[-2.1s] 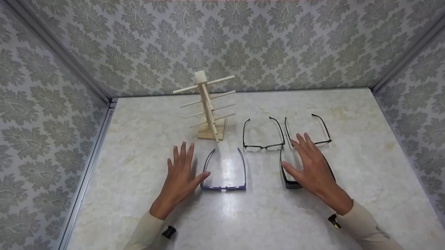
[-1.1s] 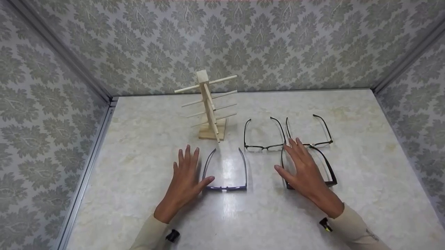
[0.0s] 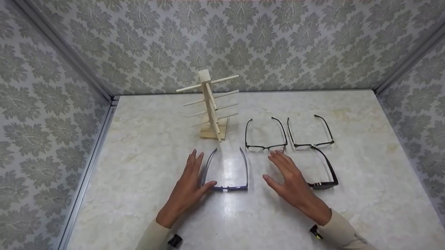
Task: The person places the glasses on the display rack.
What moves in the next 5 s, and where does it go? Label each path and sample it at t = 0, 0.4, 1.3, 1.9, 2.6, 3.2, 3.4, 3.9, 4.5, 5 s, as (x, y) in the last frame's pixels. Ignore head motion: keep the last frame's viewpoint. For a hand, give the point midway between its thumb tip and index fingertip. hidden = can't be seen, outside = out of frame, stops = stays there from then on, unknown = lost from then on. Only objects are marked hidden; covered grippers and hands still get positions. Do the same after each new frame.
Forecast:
purple-framed sunglasses: (225, 188) (225, 188) (225, 188) (225, 189) (225, 189) (224, 180) (223, 177) (222, 169) (218, 158) (218, 145)
left hand: (205, 166) (205, 167) (210, 171) (209, 174) (207, 175) (205, 167) (204, 164) (203, 158) (199, 148) (197, 136)
right hand: (262, 165) (256, 169) (245, 175) (241, 177) (241, 176) (240, 166) (239, 162) (239, 155) (235, 143) (233, 132)

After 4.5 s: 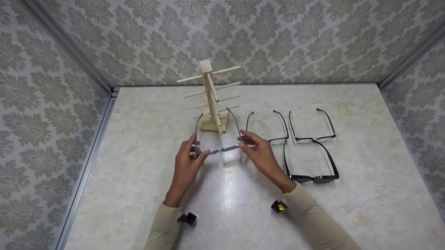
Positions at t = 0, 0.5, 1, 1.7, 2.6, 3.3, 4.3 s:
purple-framed sunglasses: (219, 151) (219, 138) (218, 131) stops
left hand: (199, 141) (197, 128) (197, 122) (197, 126) (211, 144) (251, 144) (277, 152)
right hand: (236, 136) (234, 124) (232, 117) (239, 117) (278, 128) (306, 137) (321, 149)

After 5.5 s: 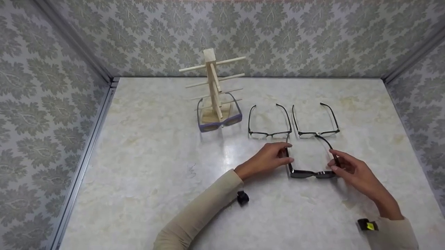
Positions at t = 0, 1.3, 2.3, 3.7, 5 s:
black sunglasses: (314, 174) (303, 169) (274, 156) (255, 150) (231, 129)
left hand: (288, 152) (276, 144) (249, 135) (225, 134) (200, 117)
right hand: (325, 157) (316, 152) (288, 140) (269, 132) (246, 112)

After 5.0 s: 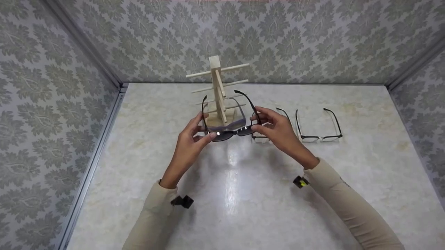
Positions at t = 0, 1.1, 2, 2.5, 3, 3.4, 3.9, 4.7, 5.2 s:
black sunglasses: (234, 133) (228, 120) (224, 118) stops
left hand: (205, 120) (200, 108) (197, 107) (197, 127) (224, 139) (237, 140) (246, 139) (250, 132) (251, 129)
right hand: (249, 116) (241, 105) (238, 103) (263, 115) (281, 128) (287, 133) (288, 134) (284, 130) (284, 126)

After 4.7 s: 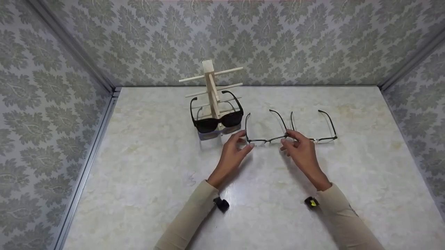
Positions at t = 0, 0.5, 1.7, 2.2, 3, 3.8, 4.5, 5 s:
thin black-framed clear eyeglasses: (268, 141) (267, 141) (267, 141) (269, 140) (272, 138) (268, 137) (254, 137) (246, 136)
left hand: (245, 136) (246, 132) (246, 129) (248, 128) (251, 124) (244, 122) (230, 123) (220, 124)
right hand: (279, 133) (280, 129) (278, 130) (281, 129) (285, 127) (284, 125) (272, 124) (263, 122)

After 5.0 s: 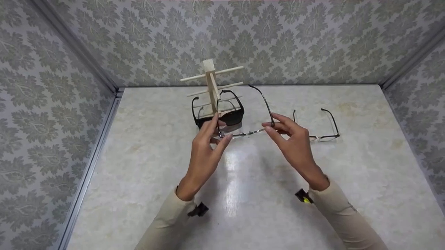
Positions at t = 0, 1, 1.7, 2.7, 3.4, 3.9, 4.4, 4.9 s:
thin black-framed clear eyeglasses: (247, 134) (227, 130) (220, 131) (220, 114) (218, 107) stops
left hand: (221, 122) (204, 119) (198, 119) (197, 104) (196, 98) (197, 98) (189, 105) (202, 131)
right hand: (263, 120) (243, 113) (237, 114) (236, 97) (233, 92) (233, 94) (244, 98) (260, 111)

